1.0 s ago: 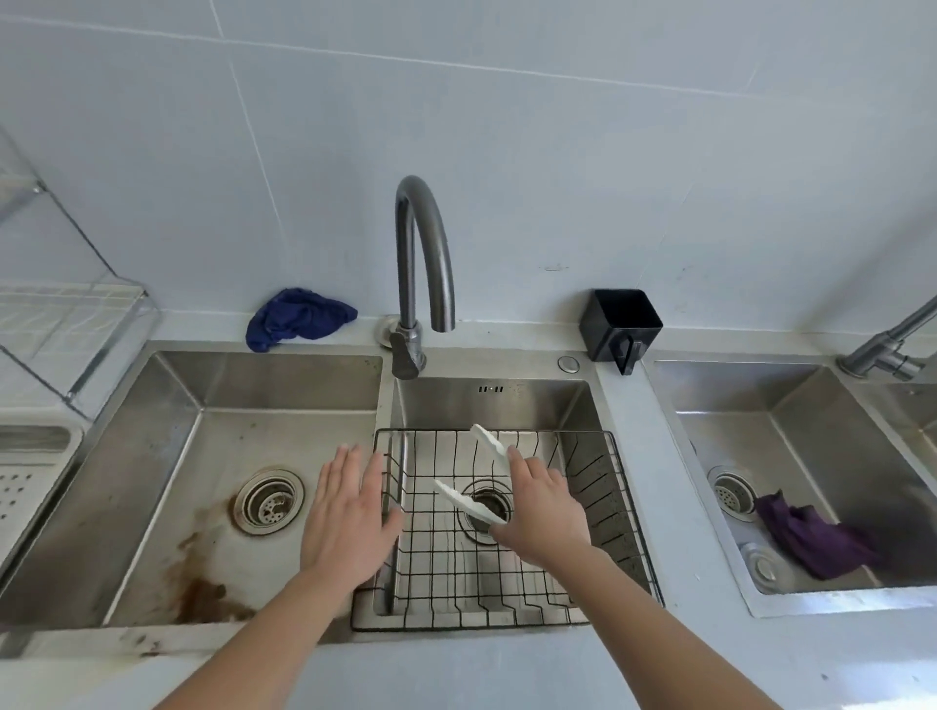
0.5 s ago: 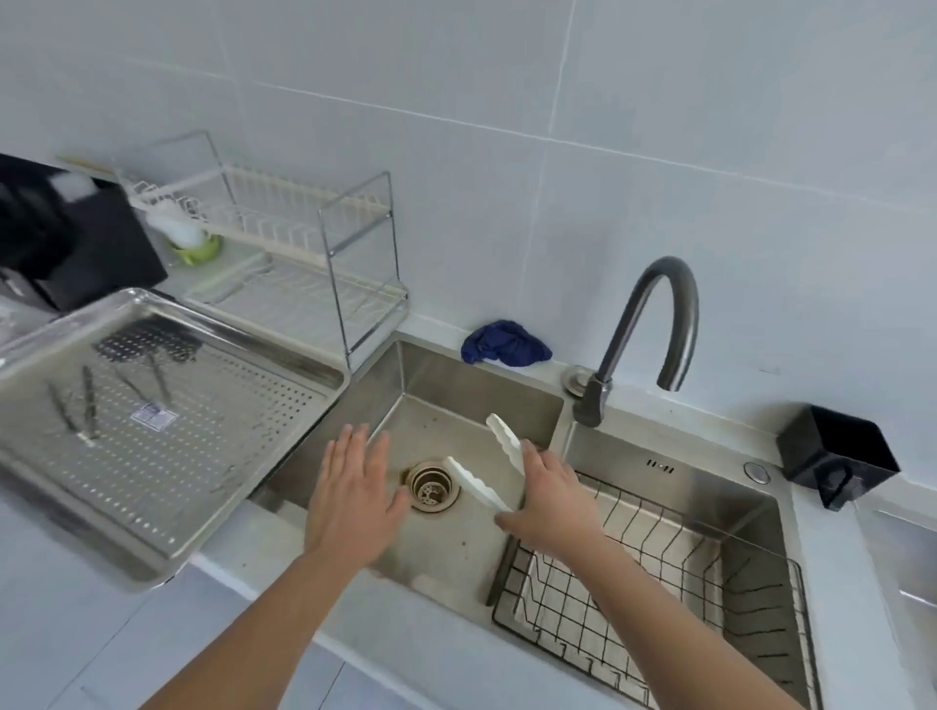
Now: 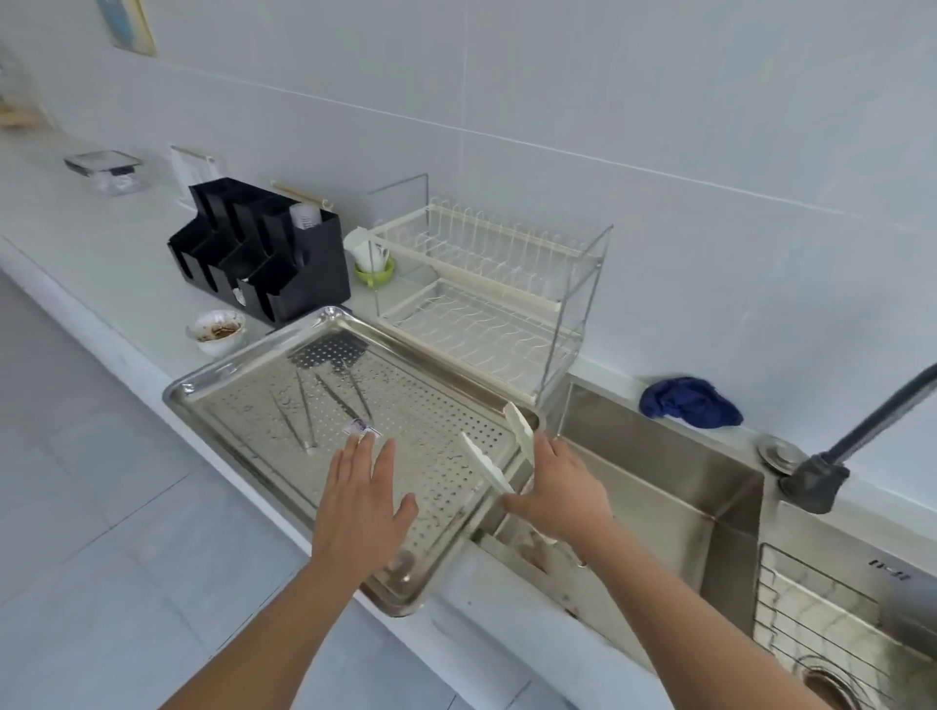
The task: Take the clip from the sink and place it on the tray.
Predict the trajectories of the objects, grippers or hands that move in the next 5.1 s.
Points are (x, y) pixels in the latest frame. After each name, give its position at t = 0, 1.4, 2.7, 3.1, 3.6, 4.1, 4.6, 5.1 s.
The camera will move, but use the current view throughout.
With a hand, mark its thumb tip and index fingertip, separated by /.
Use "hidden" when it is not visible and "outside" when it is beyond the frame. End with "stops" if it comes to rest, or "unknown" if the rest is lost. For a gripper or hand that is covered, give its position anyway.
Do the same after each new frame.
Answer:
white-tipped tongs: (515, 468) (413, 416) stops
darker serrated metal tongs: (348, 400) (348, 400) (340, 423) (333, 422) stops
left hand: (405, 486)/(380, 432) (312, 408)/(298, 380) (305, 397)/(311, 357) (309, 396)/(317, 357) (314, 395)/(321, 360) (314, 392)/(319, 357) (312, 392)/(318, 359) (297, 372)/(313, 354)
right hand: (491, 491)/(527, 428) (392, 424)/(439, 395) (320, 418)/(356, 420) (313, 413)/(359, 414) (316, 411)/(363, 413) (313, 408)/(351, 418) (314, 408)/(352, 417) (366, 414)/(393, 412)

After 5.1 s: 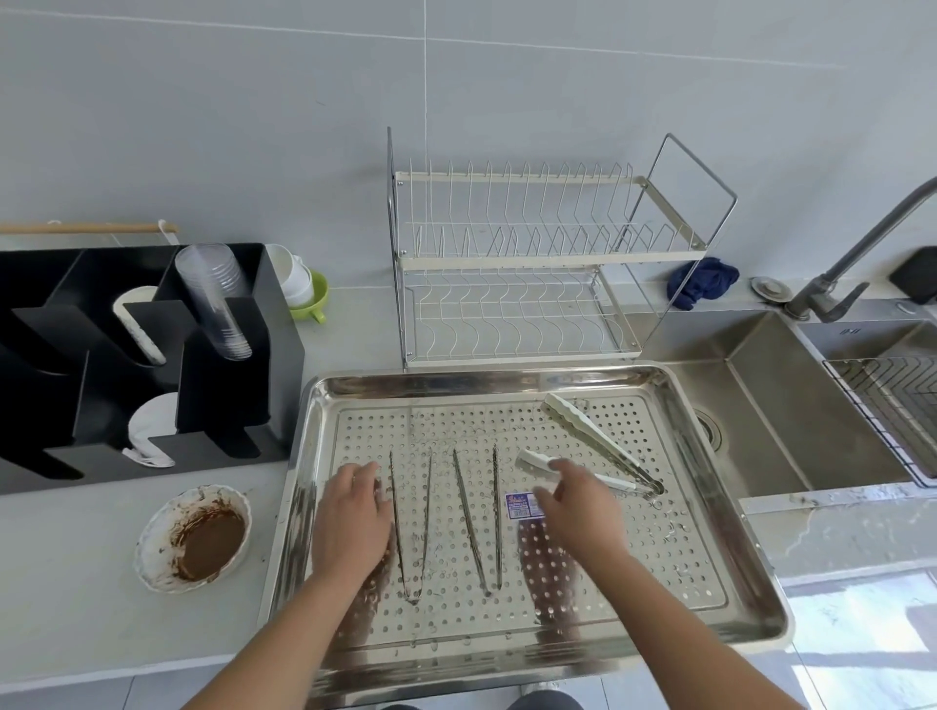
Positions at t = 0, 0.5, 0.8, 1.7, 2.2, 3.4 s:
white-tipped tongs: (593, 452) (584, 459) (578, 497) (565, 512) stops
left hand: (383, 498)/(373, 460) (374, 499)/(356, 466) (373, 502)/(355, 476) stops
right hand: (536, 484)/(550, 459) (577, 487)/(608, 435) (557, 513)/(613, 475) (534, 517)/(598, 485) (531, 514)/(607, 483) (570, 496)/(593, 482)

